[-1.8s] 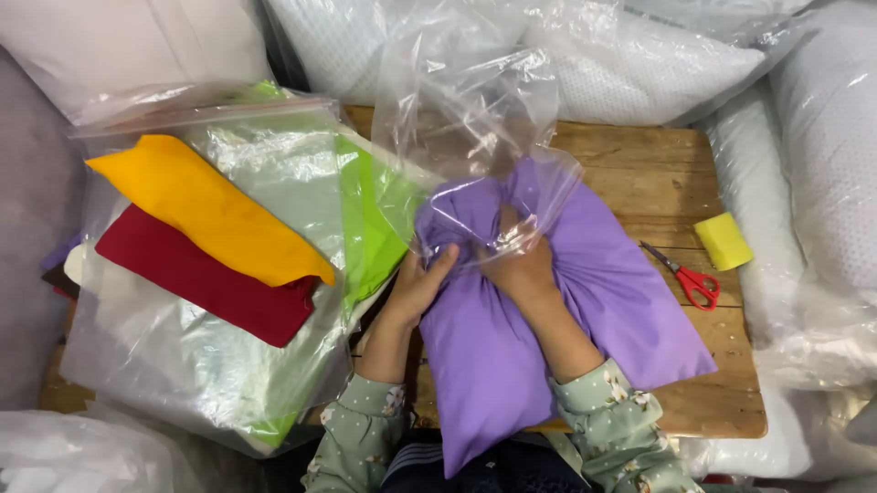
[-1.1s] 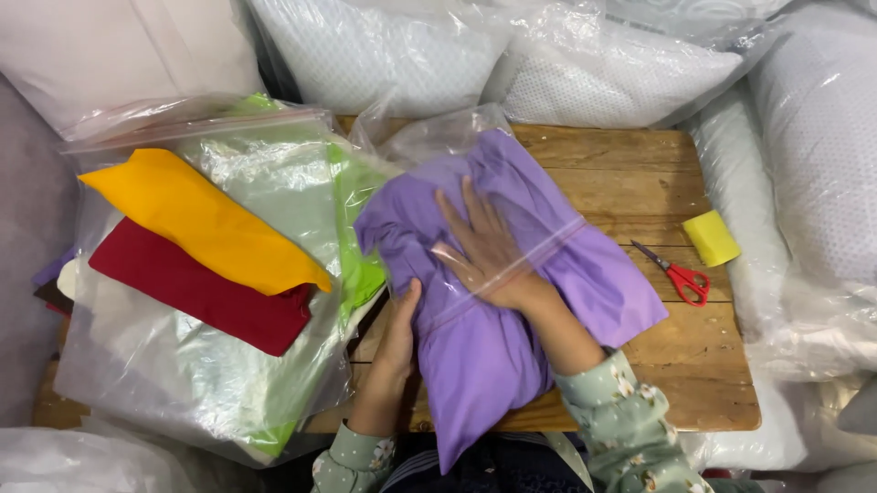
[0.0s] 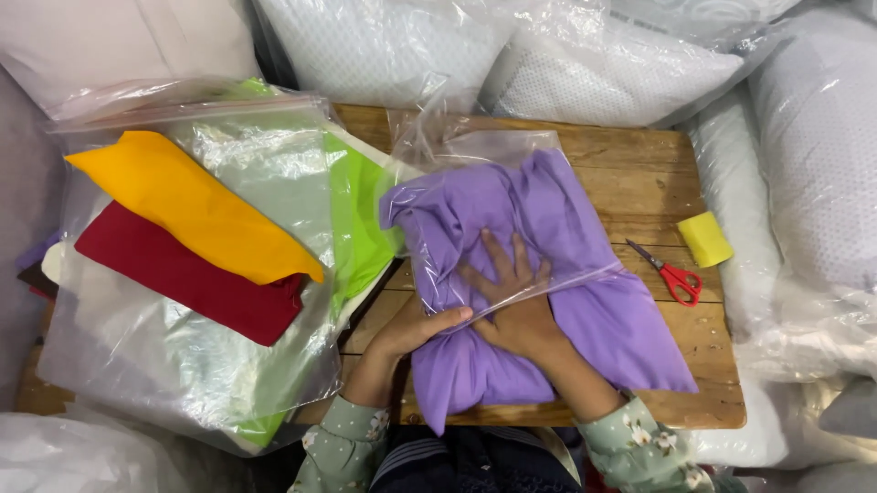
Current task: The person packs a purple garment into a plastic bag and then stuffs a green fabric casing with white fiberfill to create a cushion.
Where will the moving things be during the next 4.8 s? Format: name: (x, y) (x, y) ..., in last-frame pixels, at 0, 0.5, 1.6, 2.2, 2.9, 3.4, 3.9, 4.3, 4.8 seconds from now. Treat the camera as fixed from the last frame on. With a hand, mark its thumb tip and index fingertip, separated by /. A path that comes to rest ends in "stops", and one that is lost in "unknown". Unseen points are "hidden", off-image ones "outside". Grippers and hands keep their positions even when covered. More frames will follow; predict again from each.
purple fabric cushion: (521, 281) (507, 254) (484, 279) (476, 197) (518, 232) (497, 194) (477, 237) (487, 256) (480, 245)
clear plastic zip bag: (493, 219) (485, 206) (485, 212) (495, 199) (525, 220) (497, 217) (484, 256) (491, 287) (483, 264)
left hand: (481, 312)/(465, 273) (456, 295)/(449, 274) (534, 416)/(561, 325) (529, 248)/(556, 198) (423, 325)/(423, 280) (452, 362)/(454, 347) (416, 412)/(423, 378) (436, 359)/(431, 286) (470, 231)/(451, 169)
right hand: (467, 317)/(457, 269) (465, 240)/(459, 202) (571, 329)/(588, 289) (572, 327)/(561, 324) (474, 391)/(468, 349) (543, 274)/(520, 218) (428, 378)/(421, 334) outside (469, 203)/(482, 161)

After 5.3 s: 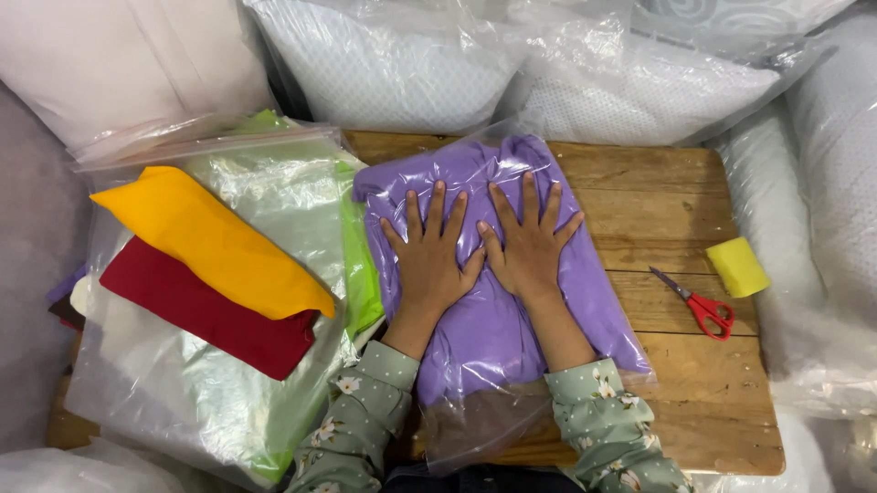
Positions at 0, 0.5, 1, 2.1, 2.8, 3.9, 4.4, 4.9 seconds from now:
purple fabric cushion: (491, 267) (486, 275) (490, 266) (486, 279) (617, 409) (518, 357) (517, 341) (518, 341)
clear plastic zip bag: (493, 285) (489, 293) (493, 286) (491, 296) (615, 454) (519, 336) (517, 322) (518, 322)
left hand: (481, 251)/(463, 195) (498, 288)/(476, 229) (514, 342)/(497, 275) (411, 428)/(450, 414) outside (413, 191)/(419, 191) (404, 184)/(411, 187) (406, 187)/(408, 180)
right hand: (483, 226)/(492, 188) (501, 266)/(508, 223) (510, 307)/(525, 260) (631, 380)/(616, 342) outside (620, 192)/(626, 185) (610, 184)/(610, 186) (614, 189)/(616, 186)

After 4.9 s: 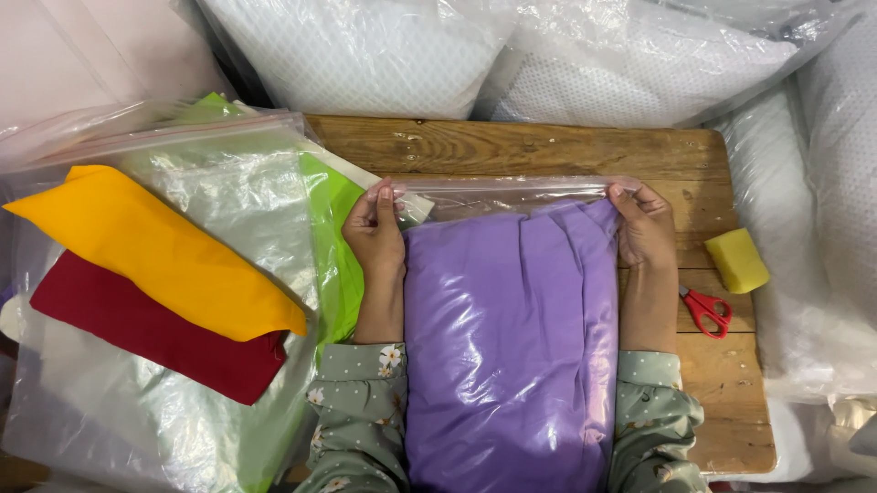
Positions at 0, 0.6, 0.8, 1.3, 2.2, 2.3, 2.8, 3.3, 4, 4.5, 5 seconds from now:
left hand: (385, 188)/(387, 179) (386, 187)/(392, 183) (387, 186)/(392, 182) (385, 184)/(391, 180) (383, 189)/(390, 184) (383, 188)/(388, 182) (381, 188)/(379, 185) (376, 187)/(380, 184) (519, 316)/(491, 251) (515, 301)/(493, 244) (516, 300)/(493, 248)
right hand: (615, 184)/(616, 180) (607, 183)/(629, 157) (535, 187)/(535, 137) (453, 191)/(448, 187) (621, 179)/(618, 176) (627, 178)/(624, 181) (627, 172)/(627, 176) (629, 171)/(628, 174) (527, 310)/(530, 264) (523, 298)/(526, 257) (524, 300)/(529, 258)

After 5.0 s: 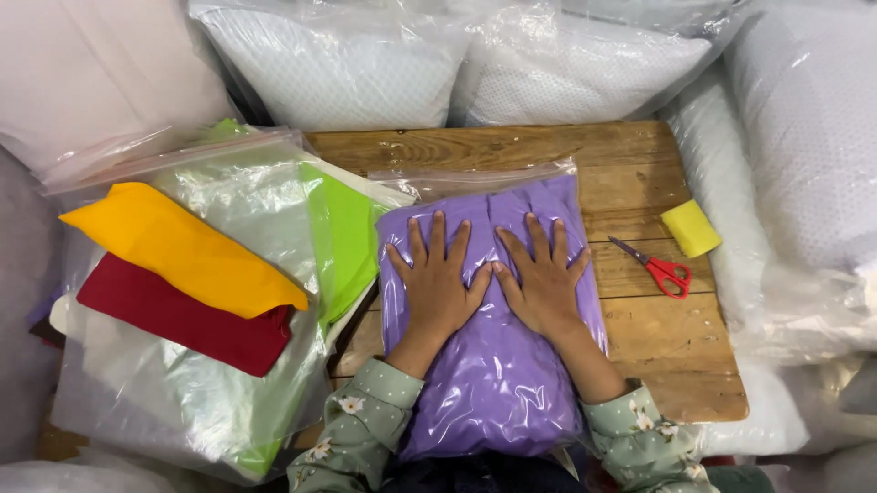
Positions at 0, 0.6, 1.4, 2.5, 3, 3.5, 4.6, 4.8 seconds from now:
purple fabric cushion: (491, 318) (490, 319) (490, 330) (460, 355) (467, 334) (477, 329) (477, 357) (497, 369)
clear plastic zip bag: (491, 304) (490, 303) (490, 316) (445, 352) (455, 332) (475, 329) (467, 356) (485, 366)
left hand: (489, 269)/(466, 224) (487, 297)/(464, 249) (476, 311)/(446, 262) (414, 286)/(388, 227) (430, 244)/(417, 212) (378, 224)/(380, 207) (366, 338)/(338, 308) (383, 340)/(374, 310)
right hand: (497, 269)/(500, 234) (487, 343)/(492, 300) (568, 354)/(580, 326) (490, 325)/(493, 276) (470, 280)/(476, 237) (471, 273)/(476, 235) (617, 342)/(634, 322) (616, 363)/(610, 346)

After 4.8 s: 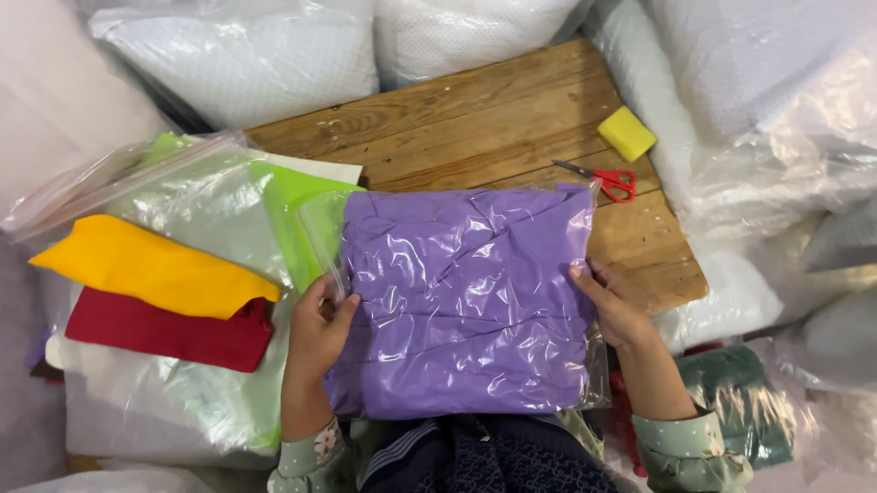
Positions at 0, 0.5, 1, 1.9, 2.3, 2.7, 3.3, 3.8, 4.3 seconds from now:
purple fabric cushion: (466, 301) (667, 328) (740, 405) (675, 327) stops
clear plastic zip bag: (455, 301) (649, 318) (735, 398) (672, 324) stops
lime green zippered cushion cover: (295, 219) (295, 219) (295, 219) (295, 219) (295, 219) (298, 213) (246, 209) (392, 157) (417, 139)
left hand: (354, 299)/(341, 274) (594, 349)/(574, 324) (660, 377)/(682, 354) (344, 201)/(316, 172) (297, 215)/(282, 189) (270, 227)/(244, 190) (213, 242)/(164, 208) (257, 211)/(197, 181) (342, 194)/(315, 166)
right hand: (571, 269)/(568, 258) (774, 390)/(807, 365) (796, 472)/(795, 472) unknown

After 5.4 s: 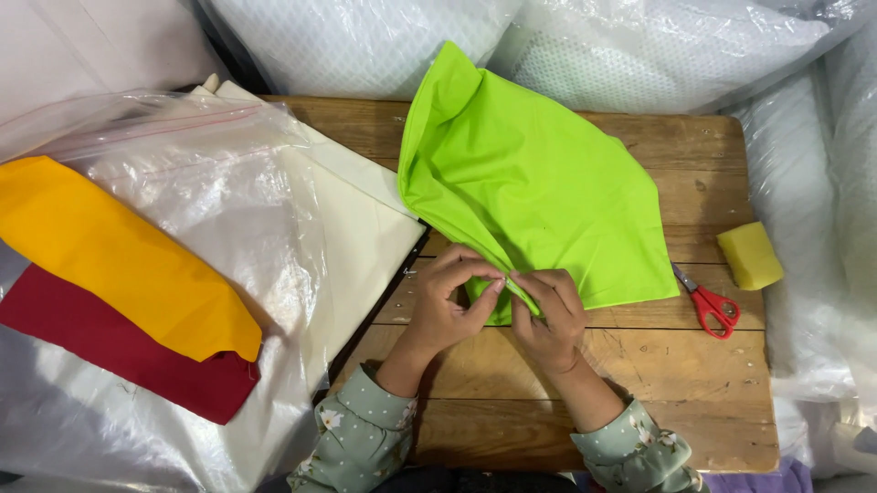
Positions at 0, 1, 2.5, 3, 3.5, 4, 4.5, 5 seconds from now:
lime green zippered cushion cover: (534, 192) (539, 199) (533, 234) (535, 238) (542, 233) (548, 279) (510, 254) (508, 253)
left hand: (506, 282)/(507, 274) (448, 250)/(460, 242) (392, 234)/(392, 231) (484, 298)/(461, 243) (399, 243)/(401, 234) (421, 286)/(441, 298) (355, 252)/(388, 220) (330, 253)/(363, 211)
right hand: (517, 278)/(511, 275) (495, 332)/(506, 312) (563, 317)/(548, 328) (558, 313)/(528, 304) (591, 273)/(580, 259) (641, 271)/(620, 264) (613, 269)/(627, 255) (611, 302)/(606, 308)

